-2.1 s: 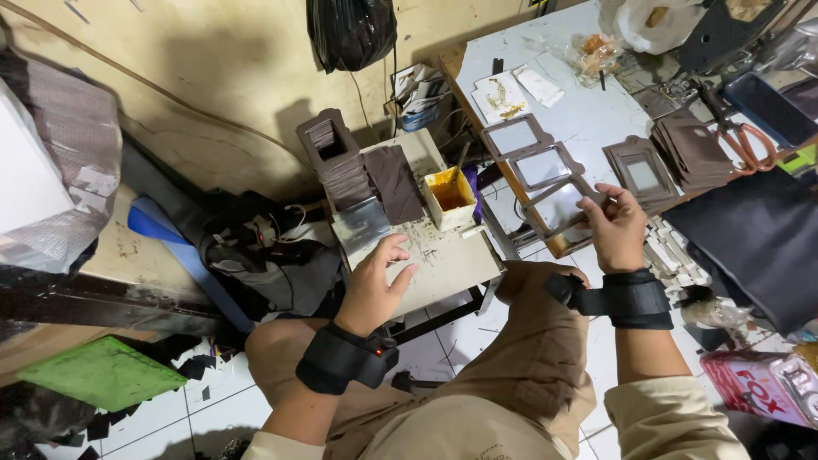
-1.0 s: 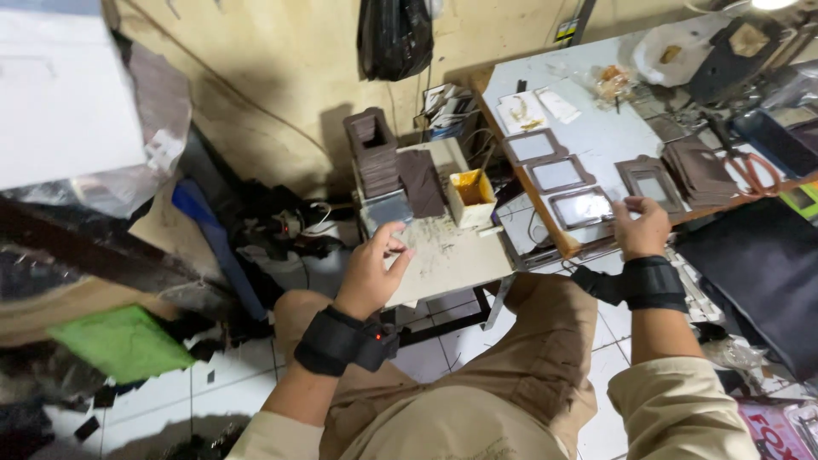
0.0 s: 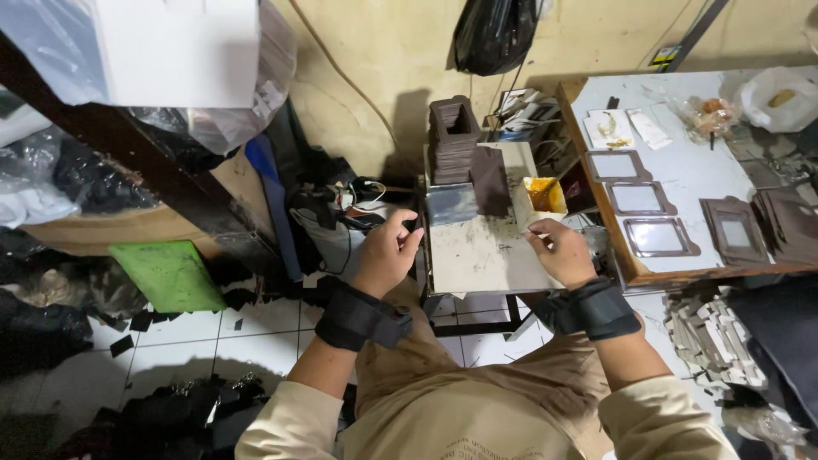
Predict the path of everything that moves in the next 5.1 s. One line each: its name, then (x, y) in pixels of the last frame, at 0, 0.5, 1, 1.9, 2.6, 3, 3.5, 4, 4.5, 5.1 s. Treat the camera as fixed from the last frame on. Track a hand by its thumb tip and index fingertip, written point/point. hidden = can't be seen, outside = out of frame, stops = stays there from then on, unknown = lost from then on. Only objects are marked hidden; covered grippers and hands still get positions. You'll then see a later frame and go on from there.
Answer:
left hand: (419, 233)/(414, 220) (352, 238)/(346, 225) (307, 240)/(300, 227) (315, 236)/(304, 222) (325, 227)/(313, 214) (368, 221)/(358, 202) (551, 290)/(557, 262) (697, 363)/(709, 334) (698, 373)/(717, 348) (729, 397)/(752, 380)
right hand: (531, 235)/(531, 228) (468, 210)/(468, 203) (403, 196)/(405, 191) (377, 207)/(376, 200) (382, 207)/(383, 201) (425, 201)/(425, 193) (561, 243)/(563, 234) (675, 287)/(672, 277) (672, 286)/(669, 278) (696, 284)/(695, 281)

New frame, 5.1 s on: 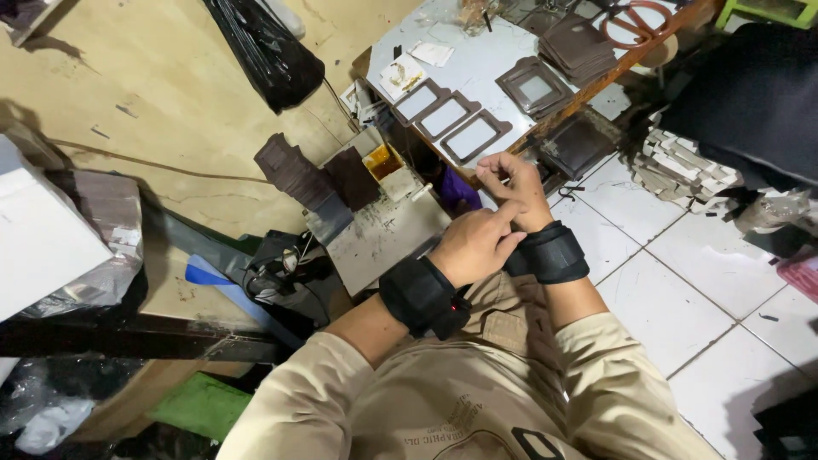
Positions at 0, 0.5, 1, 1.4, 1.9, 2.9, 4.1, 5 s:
brown card holder frame with open cutout: (279, 157) (279, 157) (279, 157) (279, 157) (324, 151) (390, 210) (410, 236) (413, 234)
small white glue spreader: (422, 192) hidden hidden hidden hidden hidden (459, 182) (424, 151)
left hand: (517, 229)/(523, 208) (497, 219)/(498, 192) (387, 203)/(380, 184) (334, 204)/(335, 193) (341, 175)/(329, 164) (381, 222)/(387, 218) (400, 250)/(392, 223) (400, 250)/(389, 222)
right hand: (475, 169)/(480, 166) (462, 173)/(467, 170) (425, 180)/(421, 175) (415, 187)/(414, 184) (408, 189)/(407, 186) (412, 197)/(415, 196) (472, 192)/(469, 191) (430, 155)/(426, 147)

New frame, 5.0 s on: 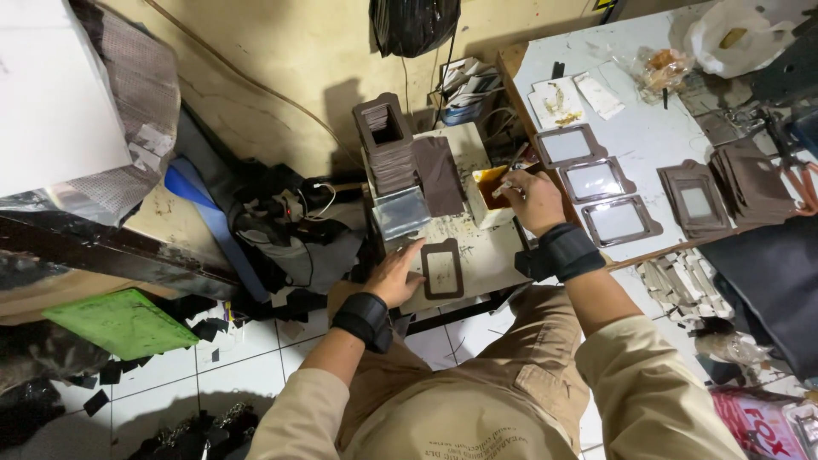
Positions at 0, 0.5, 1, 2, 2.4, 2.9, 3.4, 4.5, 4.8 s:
brown card holder frame with open cutout: (442, 270) (442, 270) (442, 270) (443, 271) (441, 272) (438, 269) (436, 266) (455, 267) (460, 272)
small white glue spreader: (504, 189) (504, 188) (489, 215) (435, 246) (435, 250) (438, 262) (437, 277) (518, 184) (512, 189)
left hand: (420, 278)/(422, 240) (421, 279)/(422, 242) (422, 276)/(423, 238) (425, 283)/(422, 236) (425, 282)/(422, 234) (426, 292)/(418, 235) (424, 296)/(418, 233) (443, 290)/(446, 286) (424, 276)/(435, 268)
right hand: (503, 192)/(504, 181) (503, 190)/(503, 179) (496, 211)/(491, 199) (437, 249)/(433, 239) (440, 254)/(433, 245) (440, 267)/(436, 259) (440, 280)/(433, 272) (522, 189)/(521, 178) (517, 191)/(514, 183)

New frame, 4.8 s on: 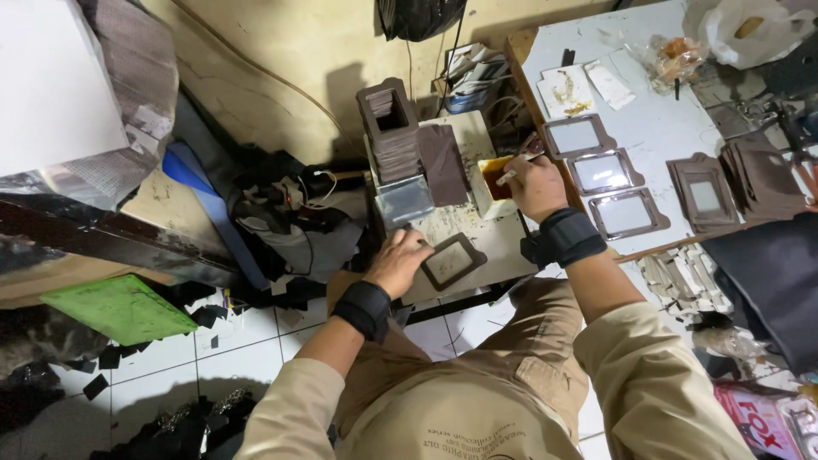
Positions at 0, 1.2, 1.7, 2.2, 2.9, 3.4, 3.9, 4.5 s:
brown card holder frame with open cutout: (452, 261) (443, 249) (441, 251) (438, 253) (436, 250) (434, 248) (448, 241) (447, 261)
small white glue spreader: (506, 178) (429, 229) (424, 233) (424, 235) (429, 251) (431, 258) (472, 211) (506, 174)
left hand: (417, 264)/(428, 256) (417, 263)/(407, 231) (419, 267)/(408, 234) (420, 268)/(408, 233) (416, 268)/(409, 238) (414, 268)/(414, 239) (437, 267)/(439, 251) (420, 261)/(420, 248)
right hand: (511, 181)/(509, 172) (431, 230)/(426, 222) (423, 236)/(419, 228) (425, 237)/(421, 231) (426, 256)/(424, 249) (433, 262)/(428, 255) (475, 219)/(471, 205) (509, 175)/(503, 167)

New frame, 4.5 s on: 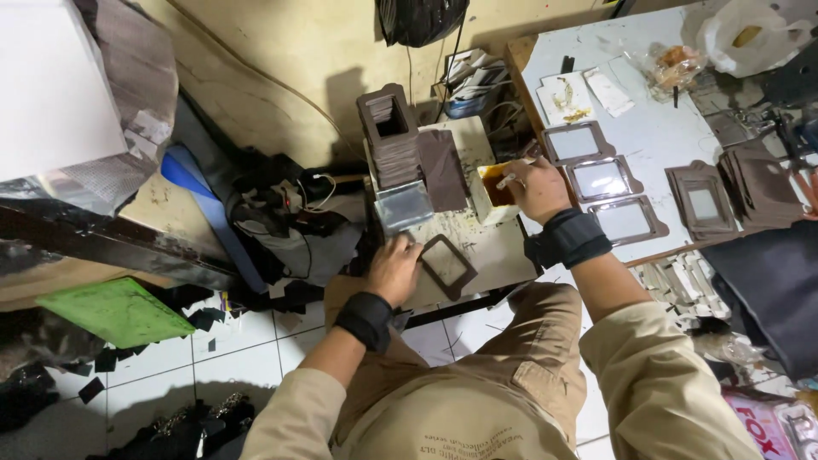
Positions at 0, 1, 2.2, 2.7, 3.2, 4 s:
small white glue spreader: (507, 180) (469, 213) (432, 231) (433, 240) (433, 255) (443, 253)
left hand: (419, 264)/(419, 252) (420, 260)/(414, 240) (429, 293)/(409, 252) stops
right hand: (510, 181)/(504, 173) (475, 207)/(472, 199) (430, 233)/(428, 224) (432, 242)/(428, 234) (431, 256)/(429, 249) (440, 255)/(437, 246)

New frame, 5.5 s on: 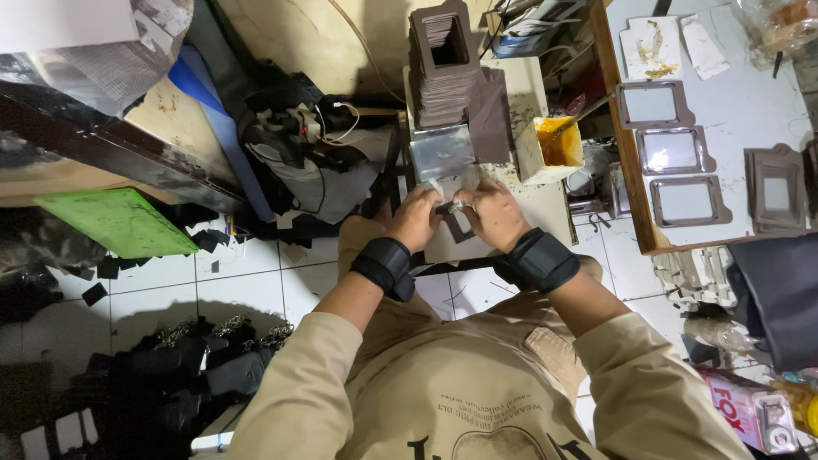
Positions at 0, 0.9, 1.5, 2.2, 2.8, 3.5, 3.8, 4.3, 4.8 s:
brown card holder frame with open cutout: (461, 217) (469, 210) (482, 205) (471, 214) (467, 220) stops
small white glue spreader: (451, 207) (469, 226) (524, 186) (581, 190) (592, 170) stops
left hand: (440, 215)/(441, 201) (440, 217)/(437, 202) (453, 207)/(454, 188) (484, 179)/(495, 177) (436, 160)/(425, 132) (431, 162)/(426, 136) (432, 161)/(428, 137) (445, 178)/(432, 165) (441, 165)/(434, 171)
right hand: (459, 208)/(459, 205) (471, 228)/(469, 229) (527, 193)/(526, 181) (588, 193)/(594, 183) (600, 172)/(605, 163) stops

